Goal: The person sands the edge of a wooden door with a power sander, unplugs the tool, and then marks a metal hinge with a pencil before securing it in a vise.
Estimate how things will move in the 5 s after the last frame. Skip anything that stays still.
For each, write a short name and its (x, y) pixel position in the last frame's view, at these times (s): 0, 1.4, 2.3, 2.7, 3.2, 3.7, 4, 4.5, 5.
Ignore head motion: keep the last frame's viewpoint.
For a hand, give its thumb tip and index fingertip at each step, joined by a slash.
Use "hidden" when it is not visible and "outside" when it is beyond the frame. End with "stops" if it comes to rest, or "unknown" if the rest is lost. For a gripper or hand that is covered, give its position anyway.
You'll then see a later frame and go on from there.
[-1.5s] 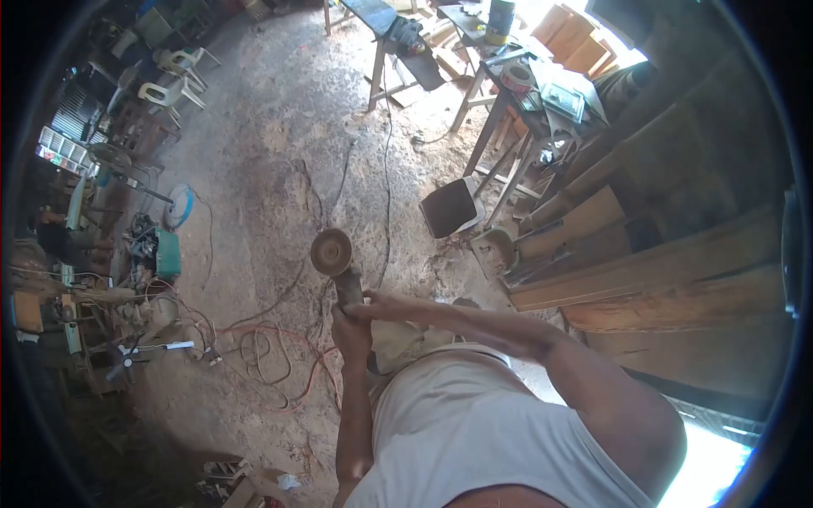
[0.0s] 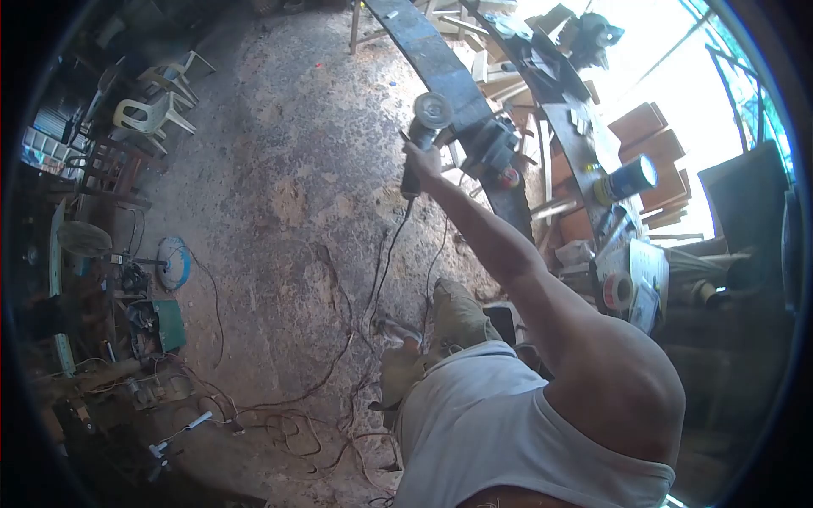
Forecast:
angle grinder with sanding disc: (423, 137) (449, 98) (468, 104) (468, 104) (468, 104) hidden hidden hidden hidden
left hand: (377, 429)/(380, 429) (446, 395)/(447, 399) outside/(370, 503) (290, 462)/(288, 454) (284, 437)/(294, 437) (234, 394)/(239, 394) (204, 371)/(210, 377) (139, 281)/(144, 282) (157, 256)/(161, 257)
right hand: (407, 146)/(411, 152) (442, 115)/(444, 99) (427, 263)/(430, 250) (366, 290)/(376, 280) (264, 263)/(272, 259) (240, 262)/(247, 262) (202, 238)/(207, 238) (210, 227)/(218, 229) (166, 125)/(171, 125)

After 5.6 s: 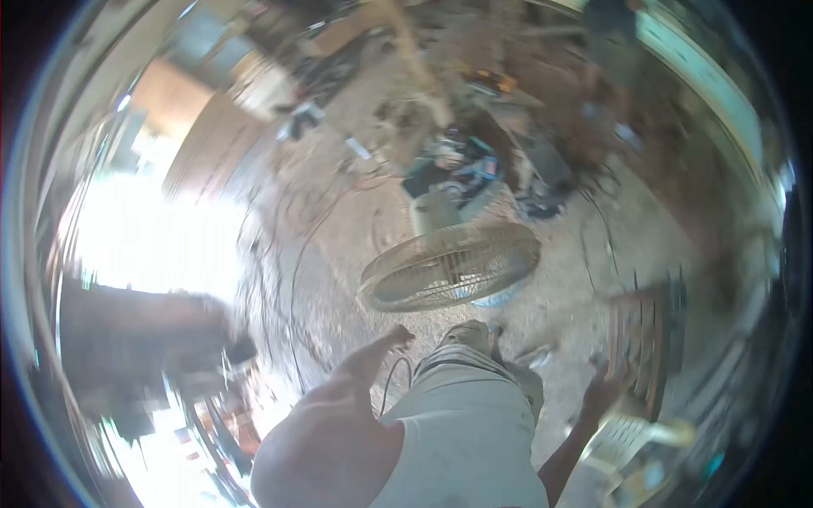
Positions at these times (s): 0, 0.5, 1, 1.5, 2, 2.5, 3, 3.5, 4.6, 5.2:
left hand: (415, 337)/(410, 342) (299, 160)/(310, 162) (494, 115)/(485, 125) (514, 127)/(505, 135) (546, 143)/(540, 152) (643, 143)/(638, 148) (657, 117)/(658, 122) (666, 142)/(665, 147) (701, 165)/(697, 172) (700, 194)/(699, 199)
right hand: (608, 363)/(624, 357) (650, 281)/(663, 273) (664, 276)/(665, 290) (677, 265)/(677, 277) (706, 206)/(708, 214) (729, 170)/(730, 172) (730, 159)/(730, 164) (734, 132)/(735, 134) (748, 155)/(753, 147) (733, 137)/(730, 134)

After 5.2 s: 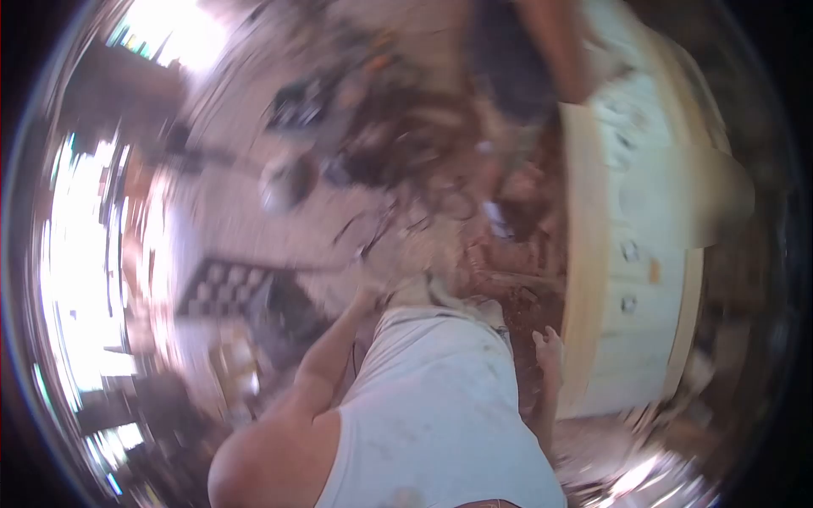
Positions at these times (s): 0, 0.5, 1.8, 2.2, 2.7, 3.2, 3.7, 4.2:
left hand: (385, 297)/(384, 300) (312, 312)/(317, 315) (174, 253)/(174, 254) (152, 263)/(154, 263) (134, 225)/(137, 225) (145, 218)/(148, 219) (140, 200)/(143, 200) (129, 209)/(132, 209)
right hand: (534, 335)/(545, 330) (470, 317)/(474, 320) (272, 121)/(276, 123) (251, 170)/(256, 170) (206, 193)/(209, 195) (183, 159)/(185, 160) (166, 139)/(168, 139) (157, 145)/(158, 144)

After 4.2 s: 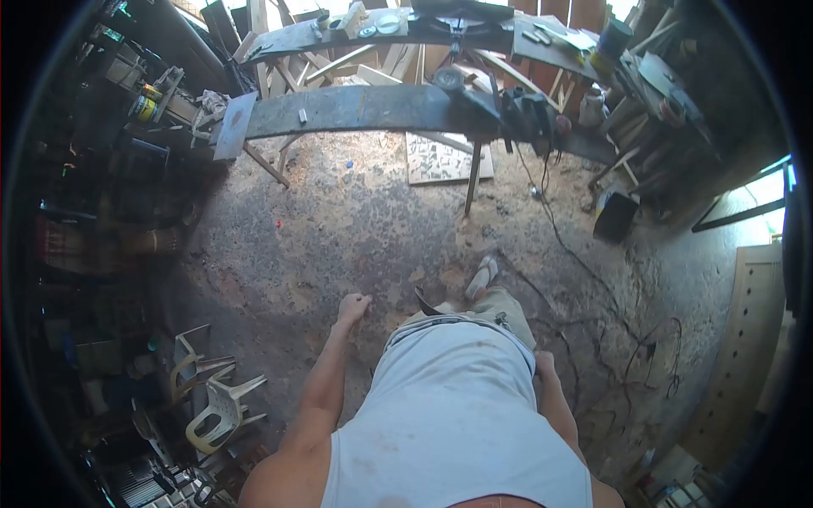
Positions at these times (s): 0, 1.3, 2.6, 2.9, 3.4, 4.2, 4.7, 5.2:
yellow pencil: hidden hidden (613, 226) (621, 321) hidden hidden (709, 304) (737, 267)
metal hinge: hidden hidden hidden hidden hidden hidden (699, 134) (714, 250)
slim utility knife: hidden (369, 84) (579, 184) (608, 190) (669, 130) (687, 115) hidden hidden
left hand: (371, 300)/(369, 308) (375, 92)/(376, 97) (590, 171)/(584, 179) (611, 191)/(602, 188) (682, 158)/(676, 153) (696, 133)/(687, 122) (705, 126)/(692, 122) (722, 233)/(718, 247)
right hand: (529, 362)/(530, 360) (486, 208)/(497, 216) (616, 204)/(609, 199) (621, 312)/(622, 311) (614, 344)/(614, 342) (707, 295)/(705, 292) (712, 298)/(708, 297) (737, 252)/(734, 246)

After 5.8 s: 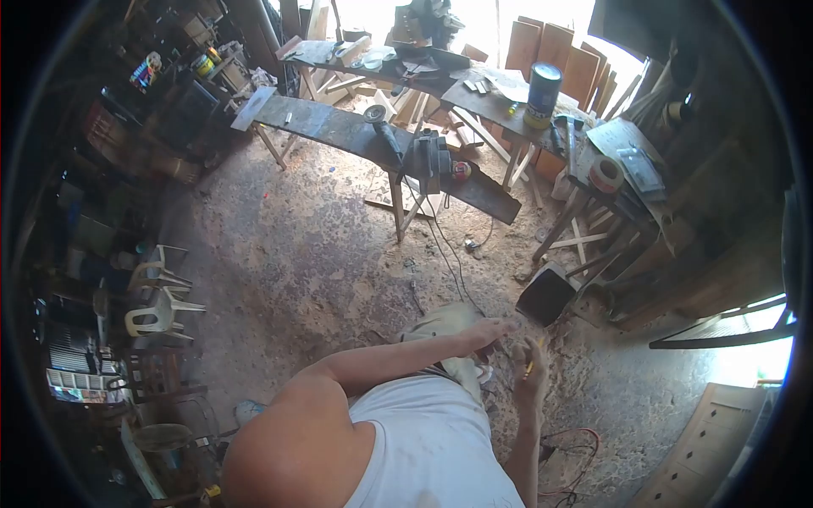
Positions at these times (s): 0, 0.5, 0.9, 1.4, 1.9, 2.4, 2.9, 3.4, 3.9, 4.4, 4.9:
yellow pencil: (530, 366) (341, 254) (275, 219) (277, 149) (303, 135) (293, 239) (286, 365) (338, 449) (410, 488) (419, 484) (347, 411)
metal hinge: (503, 338) (338, 253) (273, 230) (273, 157) (293, 139) (298, 228) (295, 349) (354, 434) (416, 473) (417, 467) (337, 401)
left hand: (515, 323)/(508, 339) (335, 234)/(348, 249) (266, 216)/(278, 224) (271, 148)/(277, 154) (302, 122)/(306, 134) (308, 223)/(302, 238) (292, 352)/(295, 356) (342, 438)/(349, 443) (408, 478)/(423, 479) (414, 479)/(427, 466) (350, 399)/(368, 387)
right hand: (520, 351)/(527, 340) (326, 252)/(335, 244) (262, 227)/(267, 225) (268, 154)/(271, 151) (297, 130)/(306, 127) (290, 226)/(299, 230) (289, 363)/(299, 359) (347, 446)/(358, 442) (417, 485)/(424, 476) (424, 479)/(426, 471) (356, 398)/(359, 391)

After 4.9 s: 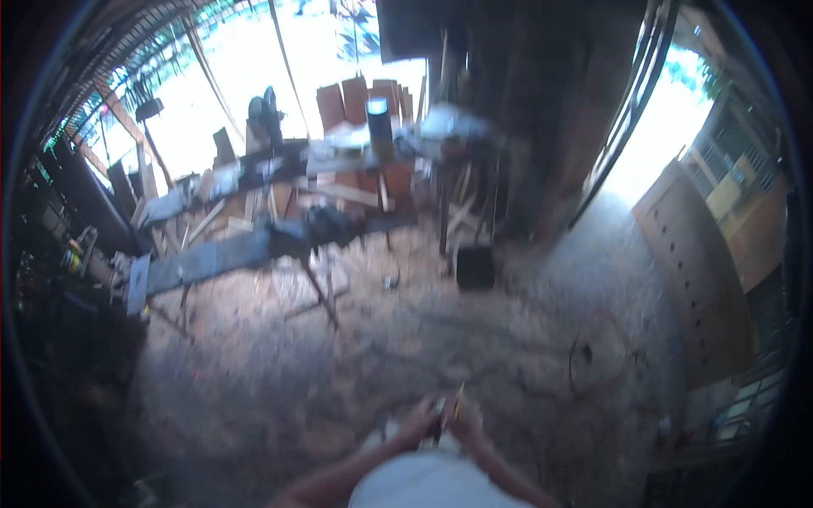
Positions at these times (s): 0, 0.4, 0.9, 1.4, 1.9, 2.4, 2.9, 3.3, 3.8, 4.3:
yellow pencil: (457, 405) (381, 405) (376, 352) (438, 287) (450, 321) (461, 352) (445, 361) (431, 369) hidden hidden
metal hinge: (440, 417) (365, 422) (343, 364) (288, 309) (317, 390) (318, 278) (320, 257) (362, 202) (434, 214) (523, 233)
red and yellow tape measure: (356, 215) (356, 215) (356, 215) (356, 215) (356, 215) (356, 215) (356, 215) (363, 208) (373, 199) (536, 238)
left hand: (447, 399)/(447, 384) (356, 408)/(371, 398) (342, 358)/(352, 346) (286, 307)/(291, 307) (308, 378)/(308, 384) (314, 266)/(313, 272) (330, 255)/(323, 259) (365, 204)/(358, 200) (375, 215)/(374, 207) (529, 249)/(537, 231)
right hand: (454, 385)/(448, 383) (373, 400)/(370, 400) (366, 348)/(365, 349) (435, 281)/(434, 290) (485, 352)/(482, 364) (473, 348)/(470, 354) (449, 377)/(446, 384) (443, 359)/(435, 366) (412, 433)/(413, 440) (553, 309)/(543, 308)

